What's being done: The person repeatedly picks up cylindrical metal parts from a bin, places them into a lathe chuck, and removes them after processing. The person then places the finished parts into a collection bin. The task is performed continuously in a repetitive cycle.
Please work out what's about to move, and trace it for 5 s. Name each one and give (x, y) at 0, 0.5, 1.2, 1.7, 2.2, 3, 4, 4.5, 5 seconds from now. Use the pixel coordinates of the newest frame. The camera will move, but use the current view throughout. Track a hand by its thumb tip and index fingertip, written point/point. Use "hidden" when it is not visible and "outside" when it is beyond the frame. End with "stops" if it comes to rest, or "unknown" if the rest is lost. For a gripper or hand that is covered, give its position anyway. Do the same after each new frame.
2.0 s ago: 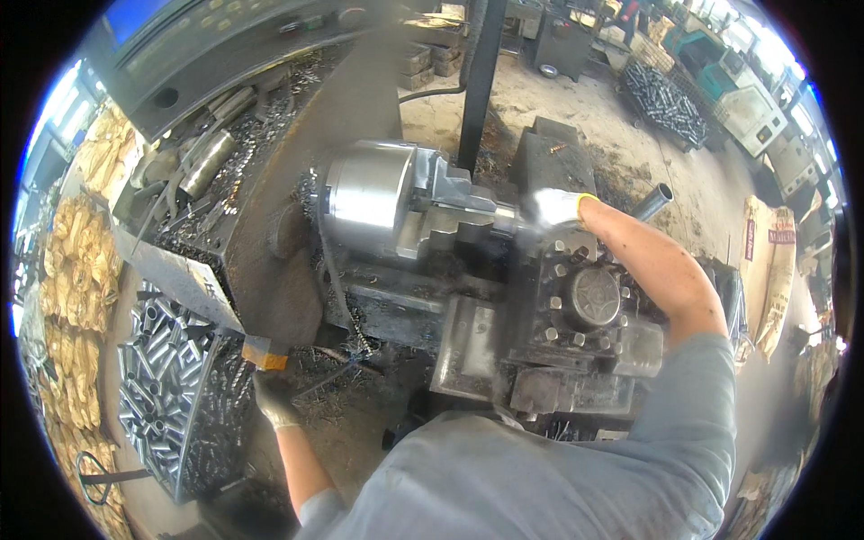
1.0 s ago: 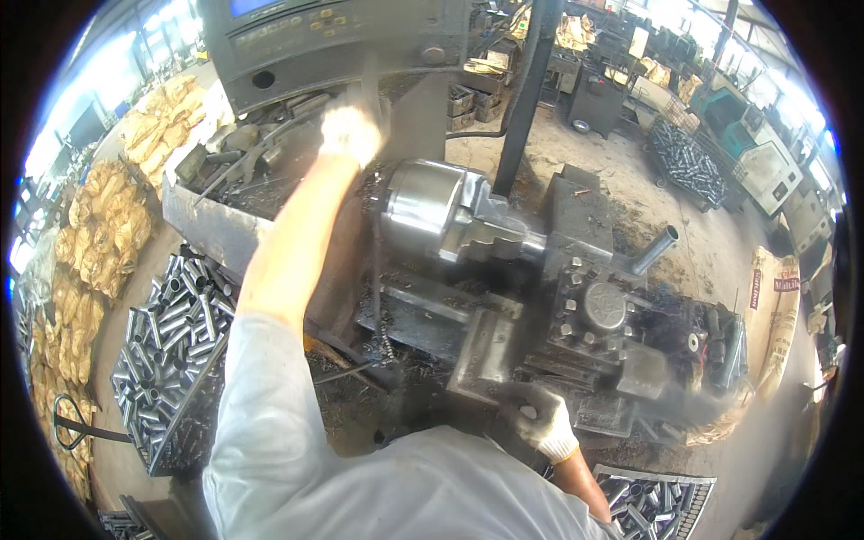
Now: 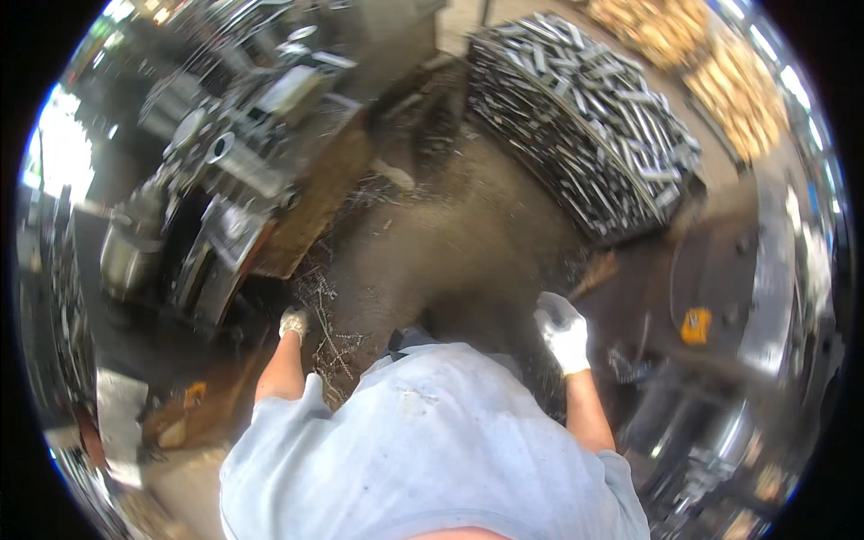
steel tube: (246, 165) (246, 165) (246, 165) (246, 165) (246, 165) (246, 165) (246, 165) (196, 273) (204, 291)
steel tube: hidden (164, 177) (164, 177) (164, 177) (166, 180) (134, 159) (273, 164) (238, 157) (238, 157)
metal split sleeve half: hidden hidden hidden hidden hidden hidden (230, 248) (213, 303) (216, 306)
metal split sleeve half: hidden hidden hidden hidden hidden hidden (225, 234) (215, 237) (206, 235)
left hand: (306, 311)/(303, 311) (258, 404)/(253, 413) (252, 391)/(259, 388) (399, 395)/(398, 398) (313, 350)/(322, 352) (222, 294)/(217, 291) (238, 239)/(227, 240) (185, 295)/(206, 270) (184, 307)/(202, 274)
right hand: (539, 314)/(543, 298) (416, 201)/(411, 187) (176, 161)/(172, 158) (125, 151)/(118, 146) (188, 179)/(183, 179) (168, 154)/(166, 130) (296, 191)/(273, 163) (298, 182)/(291, 168) (230, 241)/(236, 233)

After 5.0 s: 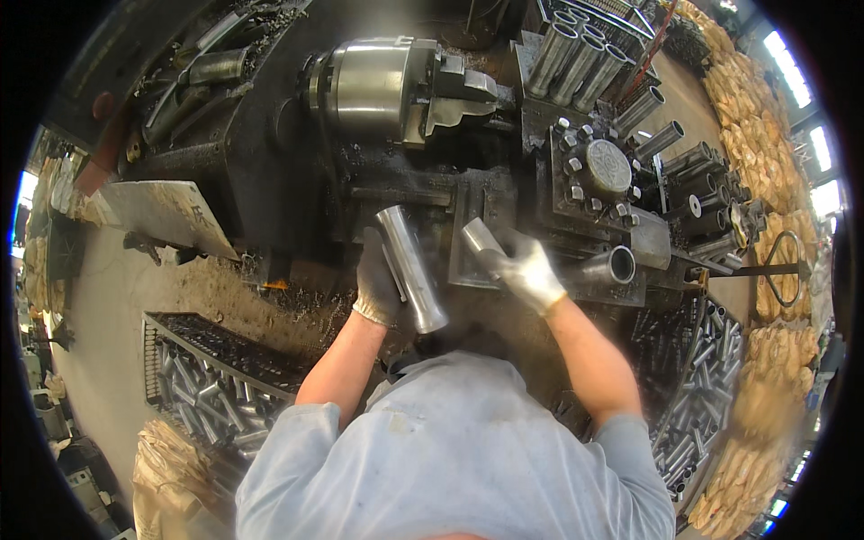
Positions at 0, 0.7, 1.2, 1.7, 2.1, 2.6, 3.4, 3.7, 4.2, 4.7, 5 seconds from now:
steel tube: (412, 269) (538, 86) (501, 107) (506, 103) (510, 104) (510, 104) hidden hidden hidden hidden hidden
steel tube: (601, 267) (601, 267) (601, 267) (601, 267) (601, 267) (601, 267) (402, 444) outside outside stops
metal split sleeve half: (483, 243) (552, 84) hidden hidden hidden hidden hidden hidden hidden hidden hidden
left hand: (364, 226)/(416, 226) (421, 217)/(417, 204) (259, 313)/(276, 315) (250, 301)/(263, 307) (192, 199)/(169, 193) (189, 100)/(163, 79) (402, 489)/(392, 482) outside outside/(575, 526) outside outside
right hand: (481, 261)/(486, 250) (571, 103)/(554, 74) (514, 137)/(510, 114) (513, 119)/(502, 86) (668, 204)/(673, 183) (642, 302)/(647, 282) (414, 430)/(412, 412) outside outside outside outside

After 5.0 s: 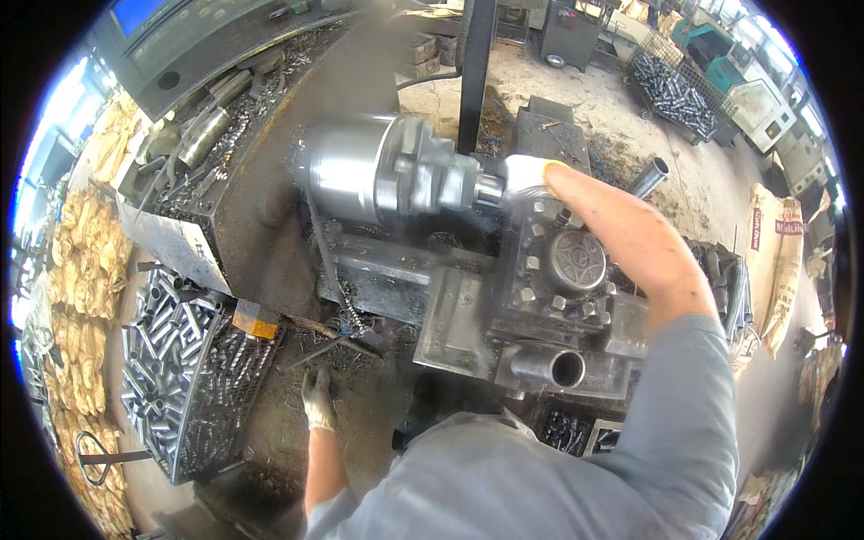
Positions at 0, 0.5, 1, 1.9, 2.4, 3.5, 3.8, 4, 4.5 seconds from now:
steel tube: (489, 190) (489, 190) (489, 190) (513, 154) (461, 337) hidden hidden hidden hidden
steel tube: (547, 367) (547, 367) (547, 367) (547, 367) (547, 367) (462, 392) (394, 338) (408, 302) (513, 177)
metal split sleeve half: hidden hidden hidden hidden (430, 350) (424, 392) (378, 336) (391, 299) hidden
metal split sleeve half: hidden hidden hidden hidden hidden hidden (469, 326) (425, 294) (521, 176)
left hand: (321, 369)/(324, 371) (316, 356)/(316, 350) (325, 234)/(317, 195) (411, 191)/(423, 121) (430, 324)/(446, 328) (429, 349)/(456, 356) (377, 285)/(403, 296) (359, 260)/(405, 256) (337, 328)/(348, 318)
right hand: (514, 196)/(516, 188) (554, 134)/(556, 123) (517, 189)/(522, 172) (565, 218)/(591, 156) (459, 395)/(469, 384) (472, 399)/(469, 364) (461, 339)/(475, 321) (412, 323)/(433, 303) (550, 192)/(544, 165)

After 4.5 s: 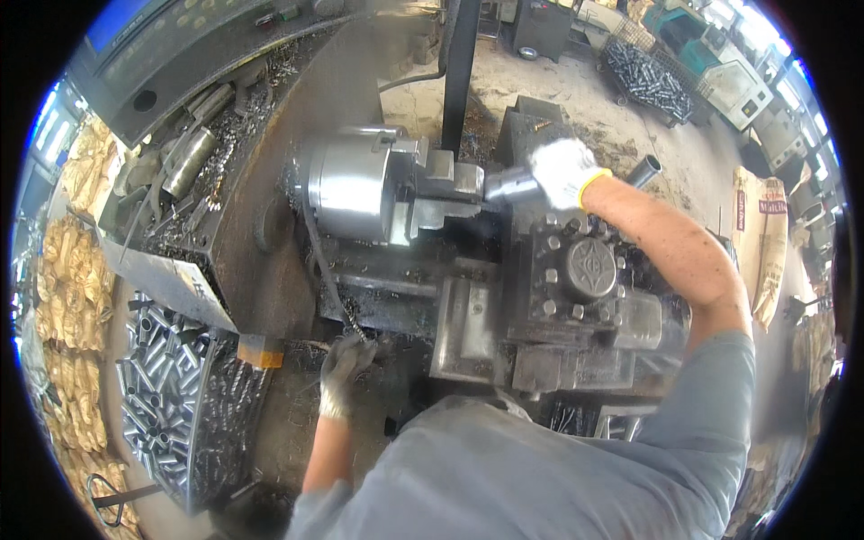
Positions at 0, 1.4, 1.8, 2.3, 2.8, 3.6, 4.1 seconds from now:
steel tube: (513, 184) (494, 203) (494, 203) hidden hidden hidden hidden
left hand: (347, 350)/(355, 337) (280, 76)/(251, 32) (351, 238)/(341, 221) outside outside (268, 512)/(274, 509) (286, 526)/(295, 525)
right hand: (552, 197)/(543, 170) (520, 376)/(518, 355) (477, 397)/(467, 380) (367, 466)/(357, 462) (350, 518)/(346, 512) (200, 392)/(202, 382) (208, 377)/(212, 371)

